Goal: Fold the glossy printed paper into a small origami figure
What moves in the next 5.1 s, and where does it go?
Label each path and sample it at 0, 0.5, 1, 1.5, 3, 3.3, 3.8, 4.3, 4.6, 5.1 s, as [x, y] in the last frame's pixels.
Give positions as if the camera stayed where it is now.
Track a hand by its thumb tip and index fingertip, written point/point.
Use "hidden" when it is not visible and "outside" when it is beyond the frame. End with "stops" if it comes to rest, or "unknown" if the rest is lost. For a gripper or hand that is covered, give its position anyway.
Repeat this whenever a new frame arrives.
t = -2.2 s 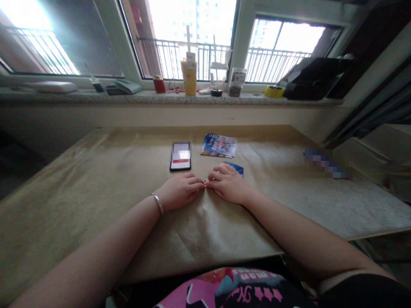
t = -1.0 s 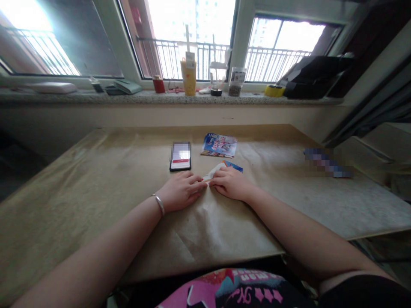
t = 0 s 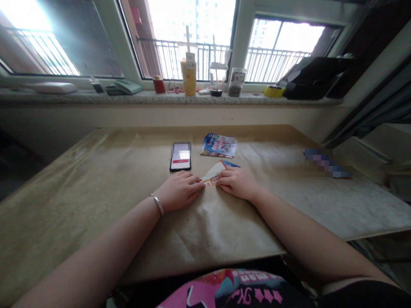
left hand: [199, 192]/[206, 187] [200, 194]/[207, 188] [199, 190]/[207, 187] [197, 189]/[205, 188] [187, 189]/[195, 191] [186, 189]/[194, 192] [190, 188]/[199, 186] [193, 189]/[197, 191] [192, 191]/[195, 193] [193, 188]/[201, 183]
right hand: [220, 184]/[217, 187] [221, 184]/[218, 186] [225, 184]/[223, 188] [232, 184]/[230, 187] [241, 184]/[238, 190] [243, 185]/[241, 190] [229, 180]/[230, 178] [236, 180]/[231, 175] [232, 176]/[230, 176] [224, 184]/[221, 177]

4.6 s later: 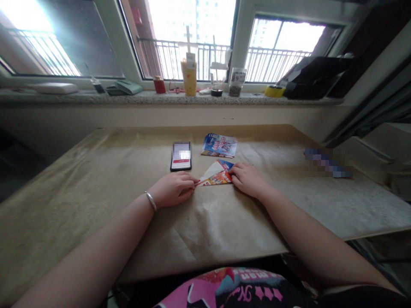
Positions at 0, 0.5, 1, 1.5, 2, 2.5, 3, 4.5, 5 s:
glossy printed paper sheet: [217, 175] [211, 178] [210, 181] [212, 182] [213, 182] [214, 183] [214, 184] [209, 183] [207, 175]
left hand: [192, 191]/[195, 192] [193, 188]/[201, 182] [196, 196]/[204, 189] [200, 193]/[208, 193] [200, 193]/[208, 191] [200, 192]/[207, 181] [201, 190]/[205, 172] [188, 187]/[188, 188] [184, 185]/[183, 189]
right hand: [232, 176]/[230, 176] [224, 183]/[221, 177] [224, 178]/[218, 171] [221, 175]/[218, 173] [229, 167]/[224, 173] [225, 188]/[220, 176] [222, 195]/[215, 175] [232, 185]/[225, 185] [230, 180]/[228, 182]

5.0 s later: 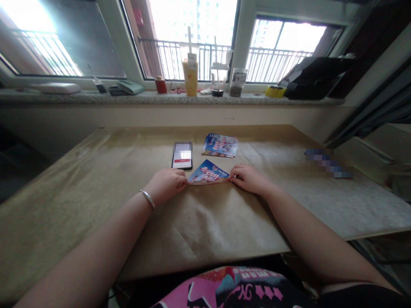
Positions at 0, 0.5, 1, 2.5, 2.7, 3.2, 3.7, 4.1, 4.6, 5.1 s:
left hand: [186, 184]/[184, 188] [195, 178]/[187, 181] [188, 181]/[186, 181] [198, 191]/[204, 187] [198, 192]/[203, 188] [199, 195]/[207, 187] [198, 190]/[198, 193] [204, 190]/[200, 192] [199, 182]/[193, 187] [198, 181]/[194, 185]
right hand: [231, 179]/[229, 182] [221, 177]/[229, 176] [227, 177]/[230, 177] [230, 186]/[225, 185] [229, 186]/[225, 185] [224, 187]/[218, 188] [221, 187]/[218, 190] [219, 187]/[215, 190] [221, 183]/[216, 180] [218, 186]/[215, 185]

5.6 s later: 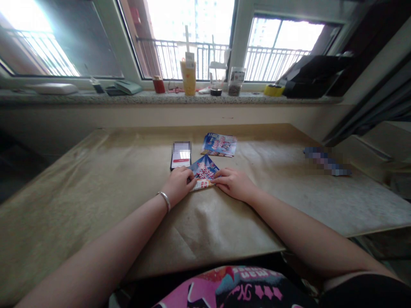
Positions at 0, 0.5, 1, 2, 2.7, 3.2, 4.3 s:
left hand: [196, 180]/[192, 182] [196, 179]/[192, 181] [196, 191]/[196, 188] [197, 188]/[200, 182] [201, 189]/[203, 182] [204, 193]/[206, 182] [207, 196]/[212, 184]

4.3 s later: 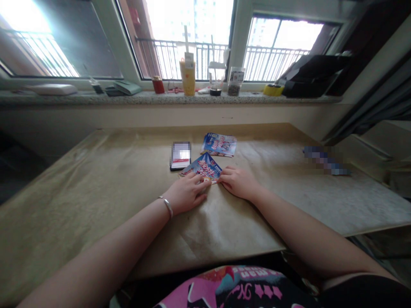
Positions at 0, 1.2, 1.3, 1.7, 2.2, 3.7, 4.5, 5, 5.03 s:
left hand: [207, 196]/[212, 184] [207, 196]/[211, 184] [207, 196]/[211, 184] [207, 196]/[212, 184] [208, 196]/[212, 185] [205, 195]/[215, 184] [196, 192]/[209, 186] [193, 187]/[205, 189] [193, 187]/[205, 189]
right hand: [222, 182]/[219, 184] [224, 182]/[221, 185] [226, 182]/[223, 184] [231, 181]/[229, 183] [235, 180]/[232, 183] [224, 185]/[215, 186] stops

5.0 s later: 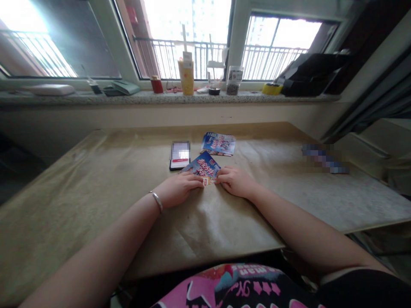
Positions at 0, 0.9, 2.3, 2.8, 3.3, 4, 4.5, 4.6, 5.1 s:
left hand: [192, 186]/[205, 188] [185, 185]/[198, 190] [185, 190]/[199, 187] [195, 191]/[205, 187] [185, 189]/[196, 193] [184, 186]/[189, 194] [194, 187]/[203, 182] [195, 187]/[204, 182] [196, 185]/[208, 189]
right hand: [222, 182]/[216, 186] [222, 181]/[216, 186] [218, 187]/[211, 186] [214, 187]/[204, 185] [226, 181]/[221, 186] [236, 177]/[233, 183] [232, 175]/[223, 175] [230, 175]/[221, 175] [225, 176]/[216, 175]

